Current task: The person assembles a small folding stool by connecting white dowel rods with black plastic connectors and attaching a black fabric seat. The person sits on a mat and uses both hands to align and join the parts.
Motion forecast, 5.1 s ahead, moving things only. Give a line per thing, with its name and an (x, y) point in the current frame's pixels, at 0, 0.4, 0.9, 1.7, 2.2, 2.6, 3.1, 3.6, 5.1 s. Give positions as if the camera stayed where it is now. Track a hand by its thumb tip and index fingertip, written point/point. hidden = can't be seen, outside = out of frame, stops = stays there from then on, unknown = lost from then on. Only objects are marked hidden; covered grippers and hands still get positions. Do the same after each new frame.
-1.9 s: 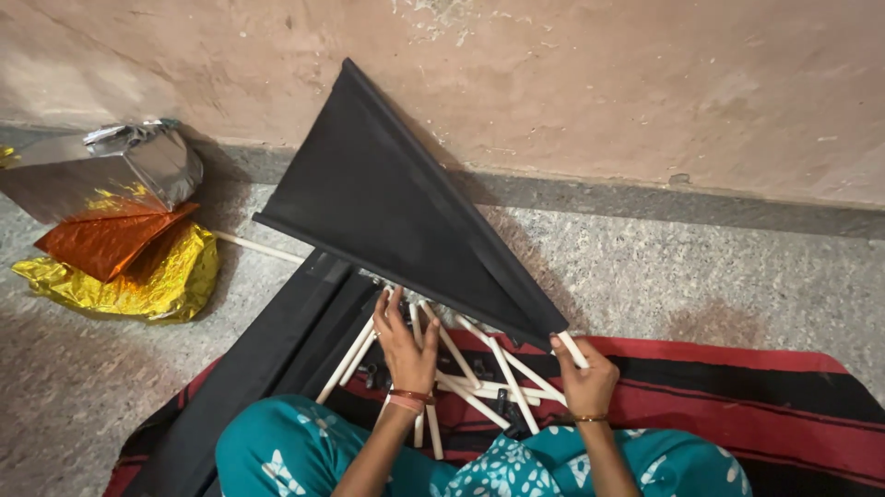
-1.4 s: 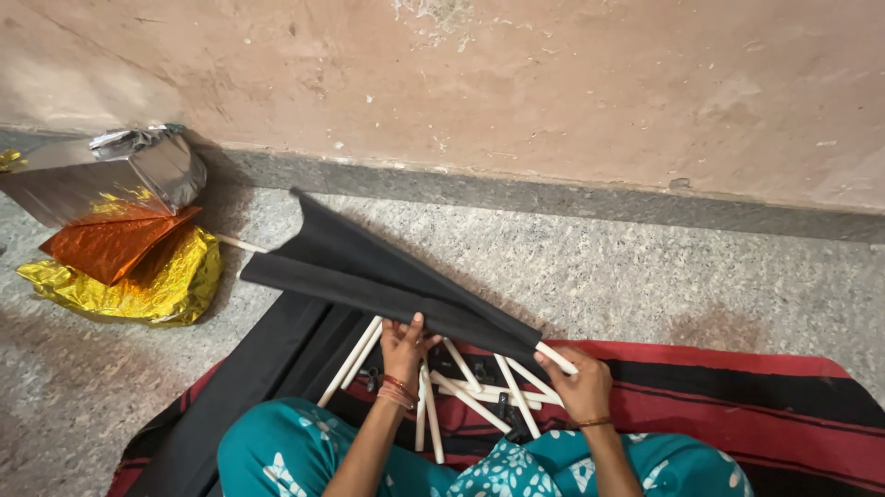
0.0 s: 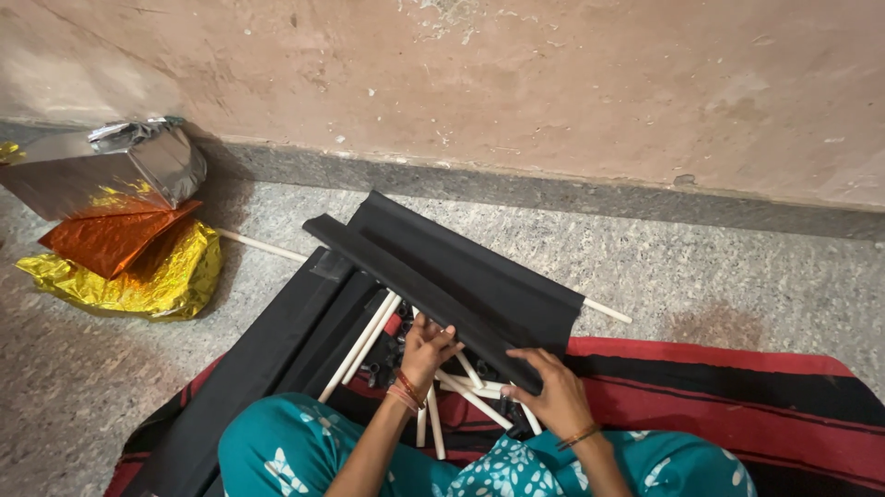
black fabric panel with white rods: (449, 283) (466, 284) (421, 334) (424, 301) (426, 302) (433, 294) (385, 291) (376, 285) (573, 74)
left hand: (451, 328)/(443, 307) (436, 322)/(426, 307) (418, 322)/(416, 311) (407, 314)/(425, 314) (404, 307)/(427, 310) (459, 322)/(451, 314) (400, 303)/(396, 294) (410, 303)/(419, 295) (387, 254)/(376, 230)
right hand: (506, 384)/(512, 351) (542, 351)/(554, 343) (548, 377)/(553, 368) (541, 354)/(552, 343) (534, 355)/(545, 346) (514, 363)/(515, 337) (515, 369)/(517, 349) (512, 368)/(503, 388) (495, 378)/(487, 380)

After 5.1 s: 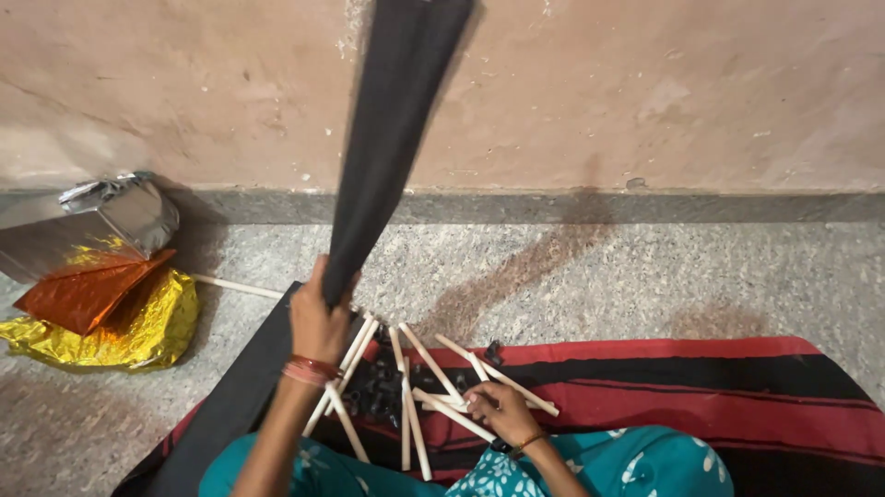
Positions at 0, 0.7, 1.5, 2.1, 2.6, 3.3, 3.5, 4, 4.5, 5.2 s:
black fabric panel with white rods: (387, 131) (290, 367) (255, 301) stops
short white dowel rod: (238, 286) (238, 286) (231, 289) (247, 276) (279, 265) (277, 216) (336, 224) (493, 359) (526, 339) (502, 356)
left hand: (350, 284)/(337, 264) (263, 421)/(246, 388) (274, 293)/(270, 295) (280, 298)/(273, 304) (275, 305)/(278, 300) (268, 263)/(257, 250) (329, 277)/(318, 267) (476, 412)/(480, 365) (355, 362)/(329, 356) (345, 351)/(341, 343)
right hand: (474, 396)/(468, 399) (477, 401)/(471, 399) (473, 398)/(468, 396) (466, 400)/(464, 399) (468, 395)/(465, 393) (470, 398)/(467, 394) (474, 395)/(469, 392) (490, 377)/(482, 369) (542, 366)/(544, 351) (526, 377)/(527, 365)

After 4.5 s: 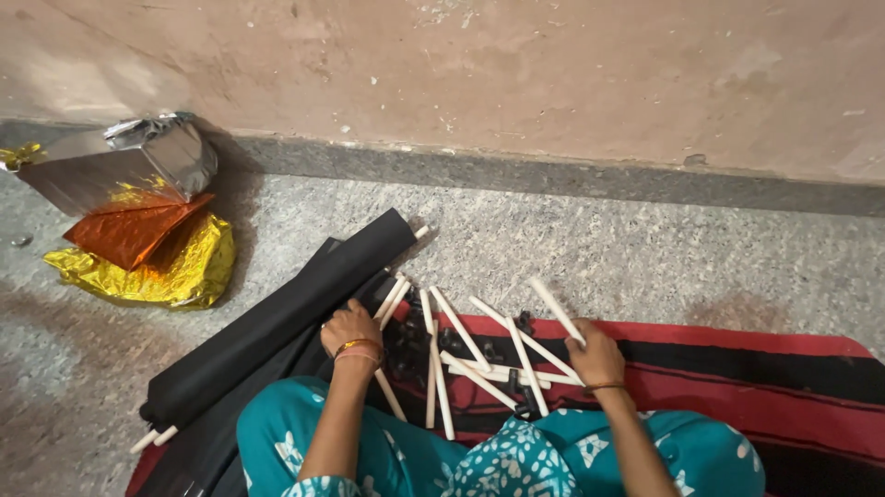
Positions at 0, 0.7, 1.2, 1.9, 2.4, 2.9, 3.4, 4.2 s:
black fabric panel with white rods: (281, 318) (281, 318) (264, 309) (240, 317) (247, 301) stops
short white dowel rod: (557, 311) (531, 325) (532, 325) (531, 325) (531, 326) (532, 326) (532, 323) (536, 314)
rolled black fabric panel with tape: (249, 387) (249, 387) (244, 380) (243, 371) (252, 366) stops
left hand: (380, 318)/(354, 311) (370, 307)/(366, 299) (319, 290)/(317, 285) (282, 264)/(281, 266) (316, 281)/(306, 268) (328, 286)/(325, 273) (431, 329)/(425, 322) (467, 357)/(475, 346)
right hand: (569, 339)/(572, 324) (551, 348)/(552, 336) (552, 349)/(553, 338) (553, 348)/(553, 339) (552, 349)/(552, 339) (552, 350)/(552, 339) (554, 344)/(554, 335) (549, 336)/(546, 327)

